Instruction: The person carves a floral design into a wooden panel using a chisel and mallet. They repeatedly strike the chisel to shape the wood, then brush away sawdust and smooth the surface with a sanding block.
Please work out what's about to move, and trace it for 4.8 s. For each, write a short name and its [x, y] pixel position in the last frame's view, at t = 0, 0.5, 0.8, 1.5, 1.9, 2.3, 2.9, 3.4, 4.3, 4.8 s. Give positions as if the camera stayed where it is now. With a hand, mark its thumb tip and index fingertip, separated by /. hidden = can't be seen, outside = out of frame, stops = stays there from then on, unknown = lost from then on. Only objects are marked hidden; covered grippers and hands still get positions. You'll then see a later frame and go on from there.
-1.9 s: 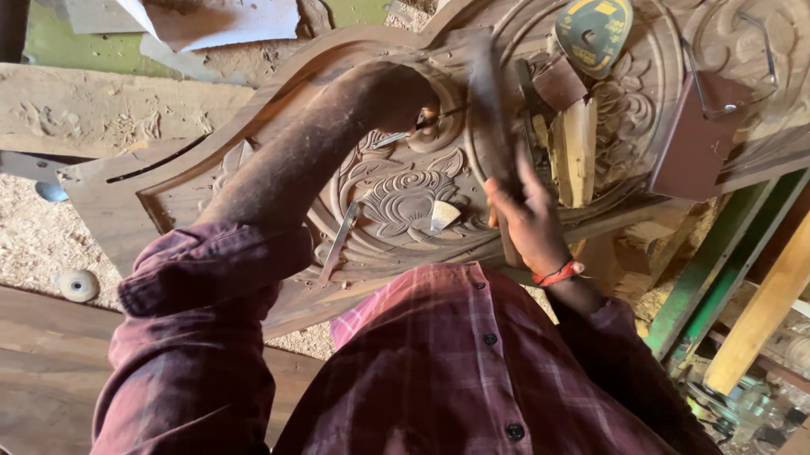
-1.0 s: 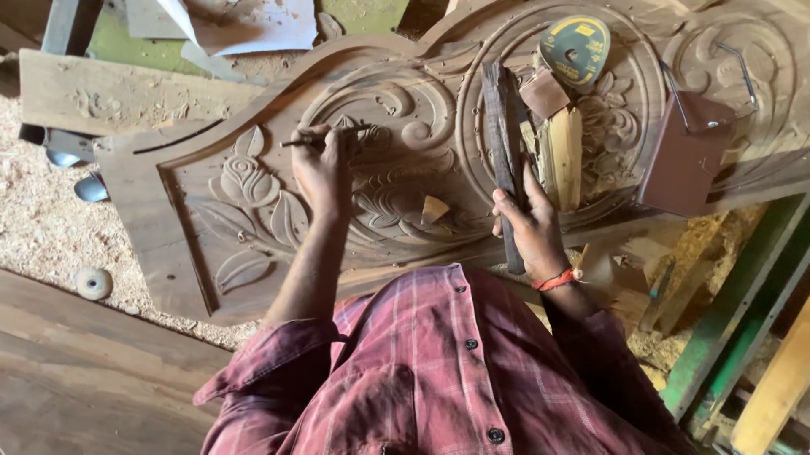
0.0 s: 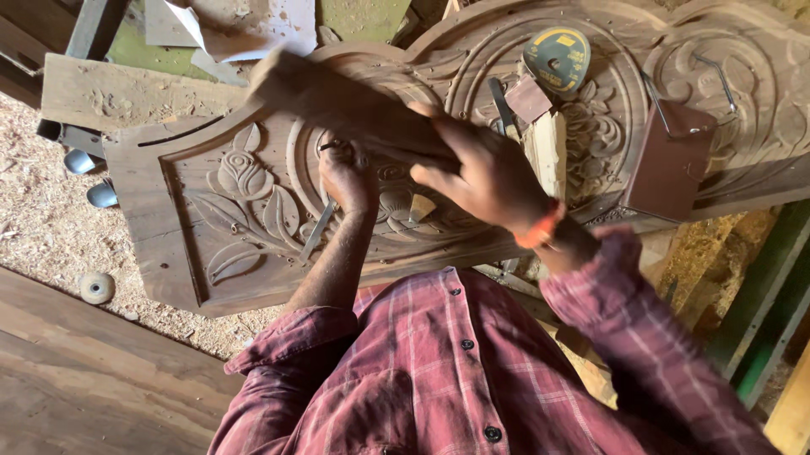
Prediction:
dark wooden mallet stick: [380, 124] [353, 118] [348, 113] [350, 92] [349, 74] [358, 59] [359, 29] [402, 34] [429, 51] [439, 45]
thin metal carving chisel: [339, 145] hidden hidden hidden hidden [340, 110] [348, 97] [362, 97] [369, 102] [375, 100]
left hand: [356, 140]/[353, 137] [353, 137]/[352, 131] [352, 138]/[352, 132] [354, 130]/[350, 130] [350, 119]/[345, 119] [357, 108]/[359, 107] [357, 100]/[358, 99] [367, 94]/[368, 105] [368, 98]/[355, 85] [377, 99]/[370, 89]
right hand: [416, 172]/[417, 103] [368, 108]/[324, 95] [361, 109]/[317, 95] [370, 97]/[321, 79] [373, 107]/[325, 51] [381, 90]/[334, 22] [393, 73]/outside [425, 82]/[395, 6] [449, 90]/[424, 20] [454, 85]/[439, 15]

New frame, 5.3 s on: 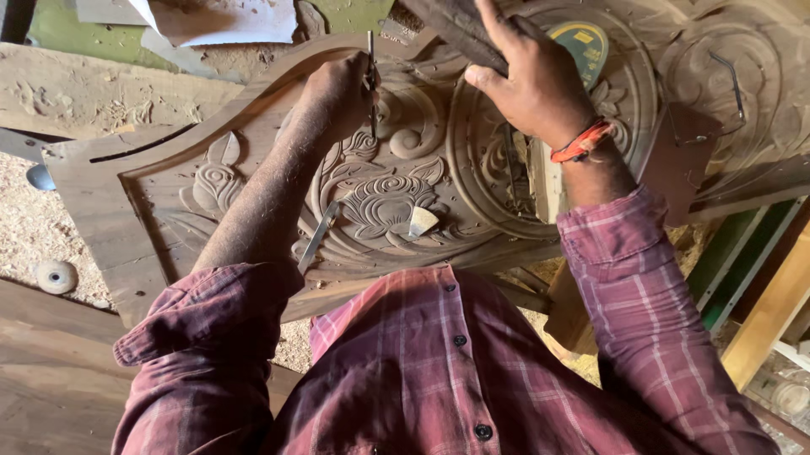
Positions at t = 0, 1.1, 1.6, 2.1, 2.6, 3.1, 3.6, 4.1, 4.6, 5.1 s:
dark wooden mallet stick: [478, 38] [485, 127] [502, 124] [497, 180] [501, 182] [512, 187] [500, 189] [476, 158] [500, 119] [488, 100]
thin metal carving chisel: [372, 86] [400, 120] [410, 125] [423, 141] [403, 106] [408, 119] [413, 122] [409, 124] [406, 100] [401, 76]
left hand: [374, 90]/[366, 76] [399, 120]/[408, 105] [405, 130]/[422, 117] [415, 155]/[423, 151] [404, 107]/[412, 99] [407, 119]/[419, 112] [410, 126]/[418, 123] [406, 122]/[417, 118] [405, 99]/[402, 101] [384, 91]/[388, 81]
right hand: [472, 73]/outside [480, 165]/[501, 106] [489, 174]/[526, 134] [481, 216]/[509, 179] [492, 223]/[514, 187] [498, 226]/[524, 185] [487, 234]/[514, 195] [458, 193]/[483, 167] [484, 156]/[520, 114] [478, 128]/[502, 65]

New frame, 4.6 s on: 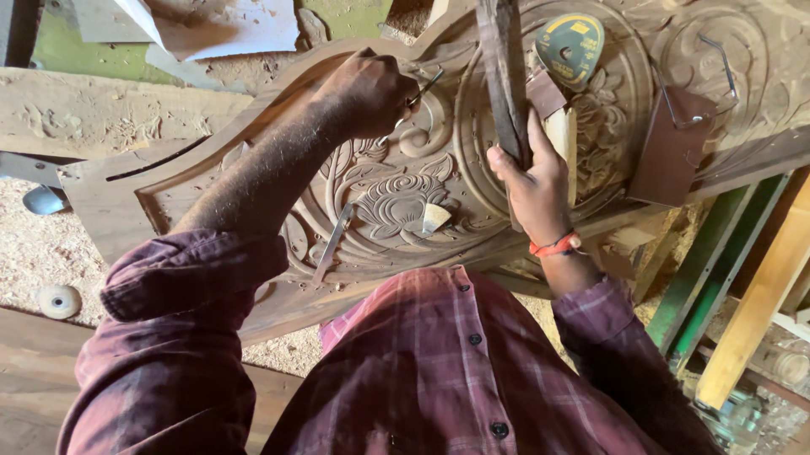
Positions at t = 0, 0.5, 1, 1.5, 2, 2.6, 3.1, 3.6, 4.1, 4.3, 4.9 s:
dark wooden mallet stick: [510, 114] [498, 97] [500, 67] [474, 57] [444, 47] [384, 47] [388, 99] [386, 141] [516, 150] [514, 148] [406, 172]
thin metal carving chisel: [411, 101] [404, 77] [395, 80] [379, 84] [363, 89] [340, 101] [337, 132] [331, 167] [347, 170] [350, 174] hidden
left hand: [411, 100]/[408, 102] [389, 93]/[391, 83] [383, 91]/[384, 88] [374, 86]/[370, 89] [363, 93]/[360, 98] [345, 100]/[343, 107] [351, 127]/[337, 128] [334, 149]/[311, 136] [350, 167]/[346, 148] [352, 169]/[348, 150] [360, 173]/[359, 161]
right hand: [497, 152]/[529, 106] [490, 126]/[510, 61] [492, 96]/[513, 17] [476, 95]/[473, 6] [462, 95]/[440, 9] [412, 96]/[375, 3] [397, 105]/[346, 77] [418, 168]/[380, 103] [511, 183]/[511, 162] [513, 185]/[511, 159] [413, 158]/[376, 155]

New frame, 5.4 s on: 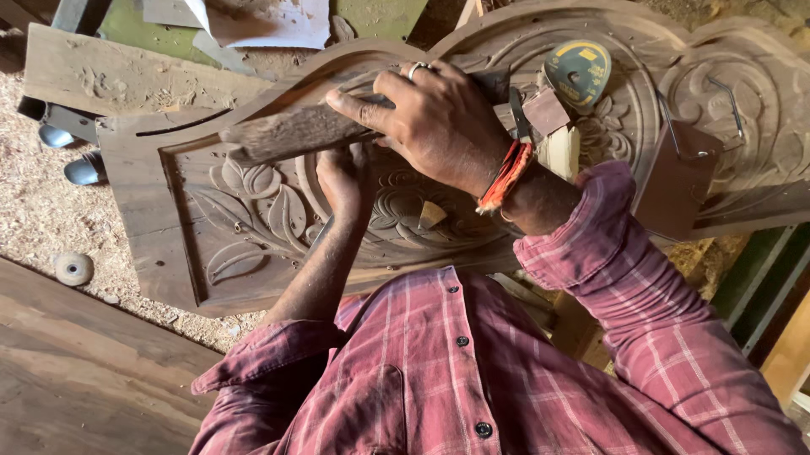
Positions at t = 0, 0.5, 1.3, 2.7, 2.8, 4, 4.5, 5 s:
dark wooden mallet stick: [364, 116] [397, 83] [446, 71] [508, 199] [508, 195] [496, 91] [506, 75] [489, 65]
thin metal carving chisel: hidden hidden [380, 100] [403, 88] [405, 86] [421, 102] [414, 94] [410, 91]
left hand: [360, 142]/[355, 138] [360, 110]/[355, 125] [381, 96]/[368, 90] [406, 98]/[405, 87] [406, 95]/[406, 86] [410, 97]/[419, 91] [405, 102]/[406, 98] [400, 102]/[401, 99]
right hand: [379, 139]/[337, 105] [402, 116]/[367, 58] [456, 107]/[457, 32] [503, 223]/[505, 209] [503, 221]/[506, 210] [480, 113]/[497, 66] [481, 91]/[500, 36] [476, 91]/[479, 29]

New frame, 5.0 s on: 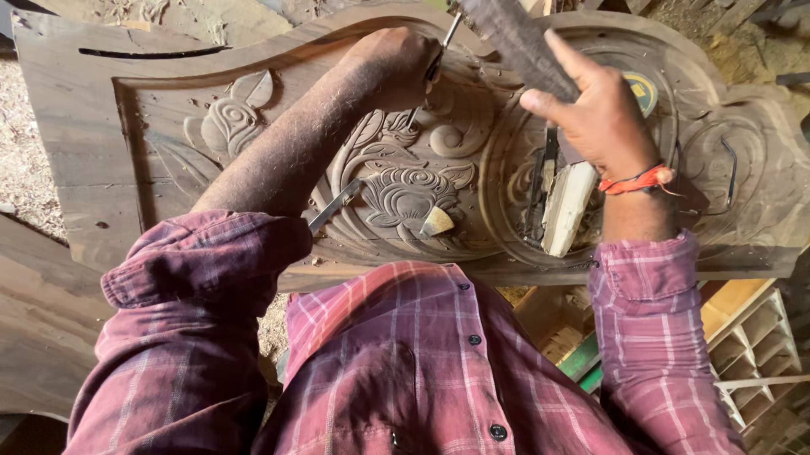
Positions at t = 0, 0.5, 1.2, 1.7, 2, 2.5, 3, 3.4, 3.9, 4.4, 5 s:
dark wooden mallet stick: [547, 73] [561, 41] [542, 34] [552, 32] [549, 42] [519, 49] [514, 42] [457, 44] [444, 54] [452, 63] [442, 88]
thin metal carving chisel: [434, 68] [427, 62] [423, 56] [411, 63] [408, 66] [406, 74] [391, 71] [376, 86] [367, 98] [367, 108] [364, 125]
left hand: [420, 76]/[421, 74] [420, 72]/[413, 64] [419, 68]/[408, 59] [416, 78]/[402, 66] [407, 70]/[396, 66] [404, 73]/[395, 72] [394, 80]/[388, 83] [388, 99]/[375, 95] [382, 104]/[368, 93] [387, 108]/[370, 94] [388, 122]/[373, 127]
right hand: [523, 98]/[549, 26] [522, 64]/outside [516, 73]/outside [520, 64]/outside [511, 73]/outside [507, 84]/outside [499, 91]/outside [473, 114]/[463, 14] [449, 112]/[427, 17] [439, 94]/[409, 23] [437, 126]/[391, 62]

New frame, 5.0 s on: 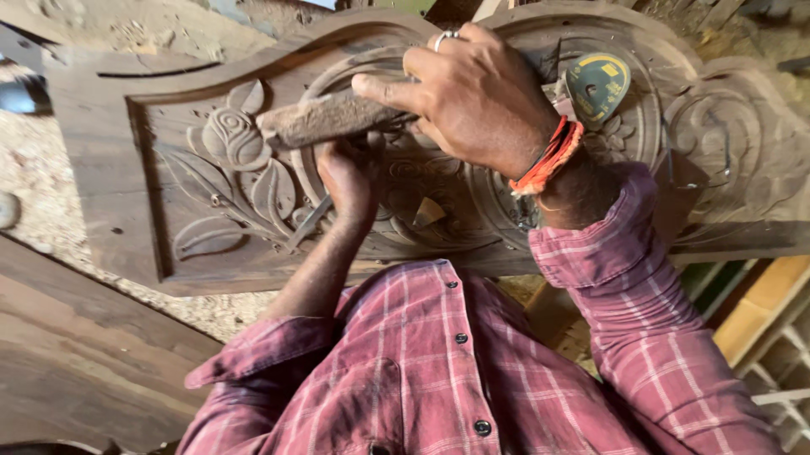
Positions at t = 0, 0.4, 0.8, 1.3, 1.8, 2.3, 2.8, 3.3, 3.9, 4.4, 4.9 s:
dark wooden mallet stick: [405, 99] [545, 124] [633, 222] [614, 220] stops
thin metal carving chisel: [359, 143] [414, 203] [281, 162] [291, 175] [294, 181] stops
small wedge-shaped sanding piece: [428, 212] [428, 212] [428, 212] [428, 212] [448, 226] [425, 230] [408, 159] [418, 163] [400, 149] [414, 149] [394, 146]
left hand: [376, 137]/[363, 142] [443, 217]/[433, 204] [345, 192]/[321, 158] [372, 198]/[342, 173] [476, 250]/[476, 237] [381, 232]/[375, 193] [367, 210]/[351, 168] stops
right hand: [405, 131]/[354, 82] [526, 167]/[556, 108] [612, 240]/[654, 225] [598, 239]/[634, 229] [612, 236]/[646, 226] [434, 248]/[430, 235] [402, 166]/[405, 158] [404, 144]/[411, 146] [396, 137]/[408, 139] [408, 124]/[420, 127] [401, 123]/[416, 127]

